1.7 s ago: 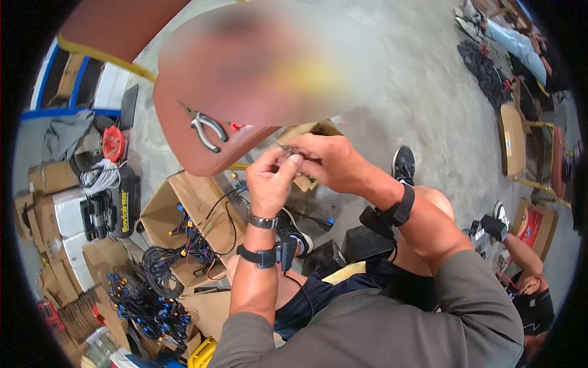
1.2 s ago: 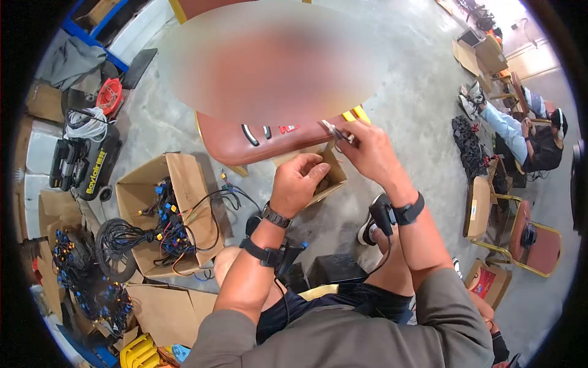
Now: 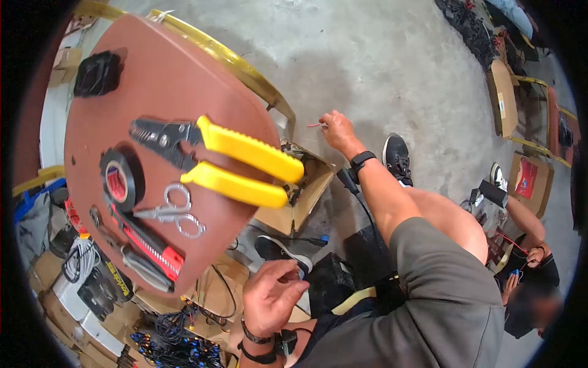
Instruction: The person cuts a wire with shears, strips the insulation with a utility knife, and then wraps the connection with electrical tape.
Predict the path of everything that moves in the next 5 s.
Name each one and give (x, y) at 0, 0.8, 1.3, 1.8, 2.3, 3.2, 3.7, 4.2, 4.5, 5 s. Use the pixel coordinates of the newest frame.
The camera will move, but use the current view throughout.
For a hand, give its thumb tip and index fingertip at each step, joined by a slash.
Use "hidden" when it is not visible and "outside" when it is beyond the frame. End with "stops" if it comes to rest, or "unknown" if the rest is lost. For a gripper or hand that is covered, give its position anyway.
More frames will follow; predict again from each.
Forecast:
small silver scissors: (170, 213) (170, 213) (170, 213) (170, 213) (170, 213) (170, 213) (166, 212) (182, 212) (234, 290) (283, 274)
short red wire piece: (314, 125) (314, 125) (317, 126) (317, 127) hidden hidden hidden (208, 304) hidden hidden
left hand: (306, 283)/(294, 264) (319, 291)/(307, 272) (313, 288)/(302, 266) (306, 284)/(295, 262) (314, 317)/(306, 302) (251, 325)/(246, 313) (224, 316)/(224, 306) (216, 315)/(214, 305) (232, 319)/(228, 310) (264, 310)/(261, 302)
right hand: (323, 127)/(322, 121) (335, 132)/(337, 130) (325, 128)/(325, 126) (321, 128)/(323, 128) (348, 157)/(346, 154) (254, 334)/(252, 329) (185, 248)/(165, 228) (193, 249)/(181, 225) (252, 322)/(238, 310) (311, 311)/(293, 290)

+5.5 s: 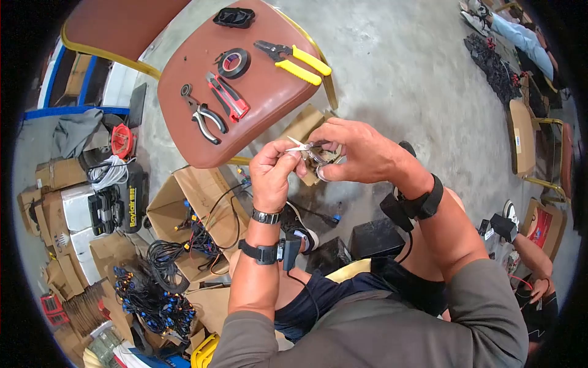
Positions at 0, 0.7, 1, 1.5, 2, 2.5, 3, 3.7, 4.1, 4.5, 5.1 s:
small silver scissors: (309, 149) (304, 157) (308, 160) (313, 154) (312, 158) (312, 162) (312, 161) (315, 160) (314, 161) (314, 163) (315, 190)
left hand: (293, 152)/(297, 147) (288, 156)/(289, 149) (289, 157)/(291, 153) (290, 156)/(294, 148) (296, 158)/(299, 154) (294, 159)/(296, 157) (293, 160)/(296, 155) (298, 159)/(302, 154) (296, 161)/(299, 158) (296, 162)/(298, 158) (300, 185)/(302, 184)
right hand: (328, 168)/(314, 144) (323, 174)/(321, 159) (326, 176)/(330, 166) (331, 171)/(332, 161) (330, 177)/(333, 163) (330, 180)/(334, 169) (330, 176)/(332, 168) (333, 177)/(336, 166) (331, 179)/(328, 163) (331, 182)/(334, 171) (327, 207)/(330, 196)

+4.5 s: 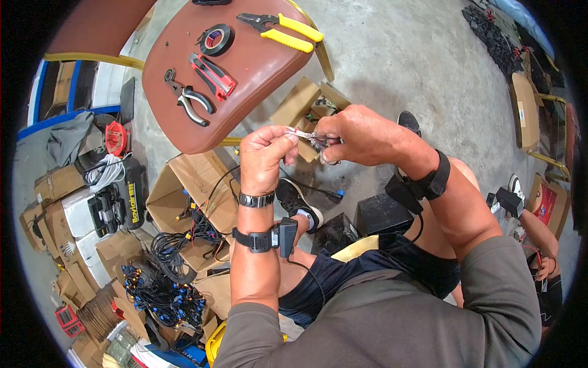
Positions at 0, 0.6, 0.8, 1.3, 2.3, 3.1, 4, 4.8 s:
small silver scissors: (311, 137) (315, 168) (314, 172) (316, 172) (319, 163) stops
left hand: (291, 137)/(293, 132) (298, 162)/(300, 161) (298, 167)/(299, 164) (301, 168)/(302, 166) (299, 159)/(302, 156) (297, 156)/(300, 155) (301, 161)/(303, 160) (297, 157)/(298, 154)
right hand: (331, 157)/(334, 144) (329, 184)/(331, 171) (326, 188)/(331, 175) (326, 192)/(331, 174) (329, 180)/(334, 163) (328, 178)/(334, 163) (330, 184)/(334, 173) (335, 182)/(339, 170)

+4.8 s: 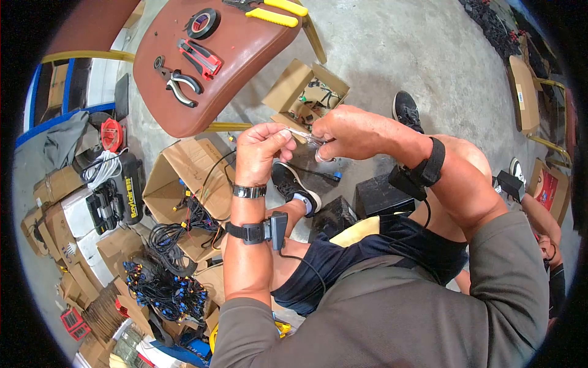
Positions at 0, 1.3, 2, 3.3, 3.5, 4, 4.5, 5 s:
small silver scissors: (310, 138) (310, 142) (317, 143) (337, 79) (328, 83) (309, 108) (273, 103) (284, 59)
left hand: (286, 133)/(288, 130) (291, 135)/(294, 134) (302, 136)/(305, 137) (273, 103)/(277, 98) (290, 92)/(294, 89) (290, 94)/(295, 96) (255, 90)/(261, 89) (261, 53)/(225, 49)
right hand: (326, 156)/(331, 144) (323, 161)/(329, 150) (328, 162)/(337, 148) (352, 88)/(353, 77) (338, 91)/(336, 77) (308, 117)/(301, 99) (277, 105)/(264, 88) (288, 68)/(284, 54)

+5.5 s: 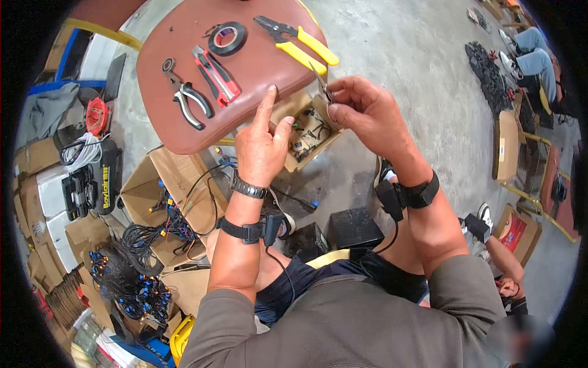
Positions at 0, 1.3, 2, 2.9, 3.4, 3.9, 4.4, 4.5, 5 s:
small silver scissors: (325, 91) (291, 126) (254, 67) stops
left hand: (288, 121)/(274, 89) (284, 126)/(287, 113) (282, 129)/(287, 125) (273, 153)/(277, 146) (293, 171)/(294, 161) (251, 153)/(241, 139) (124, 250)/(123, 242) (134, 249)/(134, 245) (170, 239)/(161, 237)
right hand: (332, 110)/(331, 92) (301, 137)/(295, 125) (258, 72)/(254, 62) (237, 141)/(240, 149) (263, 156)/(261, 159) (282, 173)/(276, 145) (312, 161)/(301, 136) (314, 160)/(305, 136) (311, 171)/(305, 150)

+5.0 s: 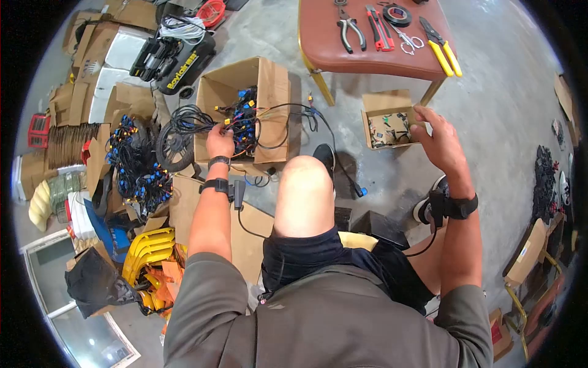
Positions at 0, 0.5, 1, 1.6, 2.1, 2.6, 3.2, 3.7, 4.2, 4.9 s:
black cable with fuse holder and yellow and blue connectors: (309, 109) (309, 109) (308, 103) (354, 124) (376, 112) (362, 110) (382, 131) (384, 133) (389, 136) (392, 139)
left hand: (230, 131)/(221, 125) (233, 118)/(229, 113) (238, 92)/(236, 86) (307, 38)/(287, 11) (405, 97)/(406, 94) (386, 82)/(391, 90) (413, 112)/(417, 126) (418, 115)/(423, 119) (421, 127)/(421, 125) (425, 124)/(431, 127)
right hand: (417, 129)/(420, 112) (411, 127)/(412, 112) (403, 129)/(404, 116) (388, 142)/(382, 141) (410, 122)/(405, 124) (412, 106)/(413, 105) (449, 88)/(424, 67) (441, 91)/(426, 77) (439, 93)/(426, 79) (454, 90)/(440, 70)

